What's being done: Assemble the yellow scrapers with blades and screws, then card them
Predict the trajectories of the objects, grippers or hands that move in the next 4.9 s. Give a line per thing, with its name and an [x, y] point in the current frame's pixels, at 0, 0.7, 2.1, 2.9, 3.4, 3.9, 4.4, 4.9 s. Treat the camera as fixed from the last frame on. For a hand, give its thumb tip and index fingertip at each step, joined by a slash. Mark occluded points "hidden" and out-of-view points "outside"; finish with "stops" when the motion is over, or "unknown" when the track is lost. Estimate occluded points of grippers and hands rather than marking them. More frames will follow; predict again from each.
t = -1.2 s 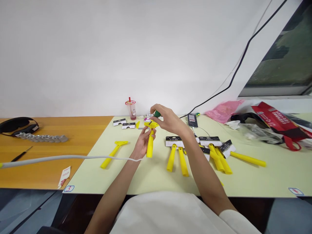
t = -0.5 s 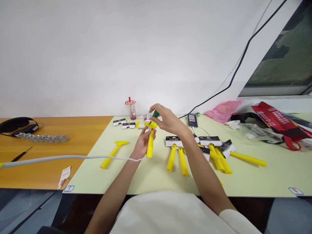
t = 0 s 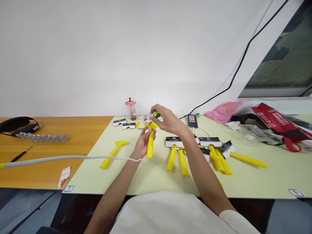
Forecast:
yellow scraper with blade: [151, 138] [150, 138] [149, 137] [130, 138] [134, 140] [134, 140] [135, 140] [137, 141]
green and yellow screwdriver: [156, 116] [154, 114] [151, 116] [147, 124] [148, 129] [148, 130] [148, 129] [153, 118]
left hand: [152, 130]/[147, 127] [151, 130]/[146, 127] [148, 129]/[143, 125] [128, 131]/[125, 128] [133, 132]/[129, 130] [133, 133]/[130, 130] [134, 132]/[130, 129] [137, 134]/[134, 131]
right hand: [153, 118]/[152, 115] [153, 117]/[148, 110] [143, 119]/[149, 116] [144, 125]/[142, 121] [146, 130]/[144, 127] [146, 131]/[144, 129] [146, 131]/[144, 128] [150, 120]/[149, 116]

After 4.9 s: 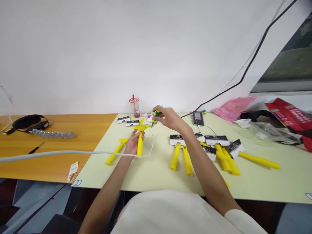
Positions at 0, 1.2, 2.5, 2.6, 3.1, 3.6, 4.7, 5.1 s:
green and yellow screwdriver: [156, 116] [153, 117] [152, 117] [152, 117] [152, 118] [154, 118] [156, 125] [161, 130]
right hand: [153, 118]/[152, 114] [149, 120]/[148, 115] [147, 119]/[149, 116] [147, 119]/[149, 116] [147, 119]/[149, 116] [148, 118]/[152, 116] [154, 128]/[154, 123] [160, 131]/[161, 125]

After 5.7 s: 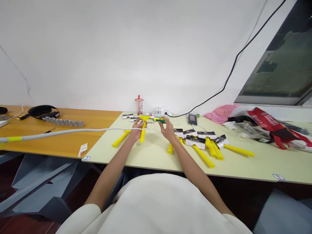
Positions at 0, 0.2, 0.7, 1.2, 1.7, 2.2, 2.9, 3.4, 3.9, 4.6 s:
yellow scraper with blade: [144, 127] [144, 129] [144, 128] [144, 122] [151, 124] [155, 129] stops
green and yellow screwdriver: [159, 120] [161, 121] [160, 121] [166, 119] [189, 121] [198, 128] [200, 129] stops
left hand: [145, 122]/[141, 119] [146, 122]/[142, 119] [146, 122]/[142, 119] [147, 118]/[140, 114] [156, 119]/[148, 113] [162, 124]/[154, 117] stops
right hand: [159, 122]/[160, 117] [160, 122]/[161, 118] [160, 123]/[162, 119] [167, 123]/[168, 117] [188, 127]/[196, 120] [194, 131]/[205, 128] [195, 132]/[209, 125] [195, 133]/[209, 128] [195, 133]/[210, 127] [195, 135]/[206, 127]

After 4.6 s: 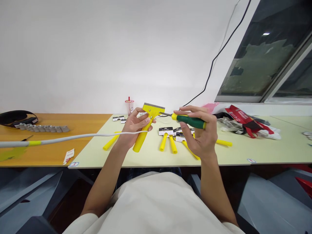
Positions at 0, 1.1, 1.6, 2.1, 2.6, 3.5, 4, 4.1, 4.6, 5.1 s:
green and yellow screwdriver: [185, 120] [182, 118] [167, 104] [149, 102] [148, 107] [149, 106] [153, 105] [153, 104] [154, 103] [156, 104]
left hand: [153, 120]/[145, 115] [154, 119]/[145, 114] [149, 114]/[143, 112] [142, 117]/[139, 114] [141, 121]/[137, 119] [141, 121]/[138, 119] [143, 119]/[139, 118] [143, 119]/[139, 118] [144, 118]/[140, 118] [145, 120]/[143, 119]
right hand: [182, 126]/[189, 117] [177, 127]/[188, 117] [166, 107]/[165, 100] [149, 104]/[147, 102] [147, 108]/[146, 106] [145, 108]/[148, 106] [147, 107]/[155, 105] [147, 107]/[155, 105] [149, 105]/[156, 103] [150, 108]/[157, 105]

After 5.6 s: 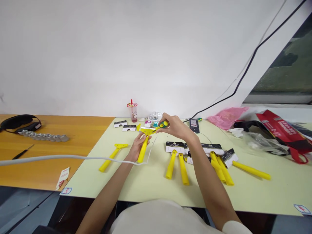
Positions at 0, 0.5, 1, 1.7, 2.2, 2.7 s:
yellow scraper with blade: [144, 144] [143, 149] [144, 149] [144, 150] [143, 151] [143, 153]
green and yellow screwdriver: [162, 125] [167, 140] [167, 143] [164, 143] [164, 144] [165, 151]
left hand: [148, 136]/[145, 132] [147, 141]/[145, 138] [148, 142]/[146, 139] [148, 142]/[146, 139] [147, 144]/[145, 139] [147, 146]/[145, 144]
right hand: [155, 130]/[161, 125] [162, 142]/[169, 139] [163, 144]/[168, 141] [163, 144]/[165, 143] [164, 145]/[165, 144] [165, 154]/[167, 151]

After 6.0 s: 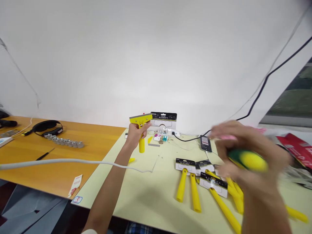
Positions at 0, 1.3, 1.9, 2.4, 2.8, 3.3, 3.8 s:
yellow scraper with blade: [141, 131] [140, 115] [157, 123] [163, 134] [160, 135] [162, 136] [172, 120]
green and yellow screwdriver: [246, 160] [192, 138] [192, 138] [184, 133] [174, 135] [173, 139] [183, 133]
black and white packaging card: [164, 120] [171, 127] [168, 130] [163, 129] [158, 127] [163, 125] [166, 120]
left hand: [154, 124]/[150, 124] [134, 108]/[134, 106] [158, 117]/[156, 113] [165, 126]/[162, 122] [159, 122]/[156, 125] [151, 114]/[156, 117] [146, 113]/[161, 113]
right hand: [205, 151]/[211, 135] [181, 136]/[178, 136] [178, 136]/[177, 137] [171, 129]/[174, 132] [163, 131]/[167, 128] [161, 138]/[161, 138] [176, 127]/[174, 120]

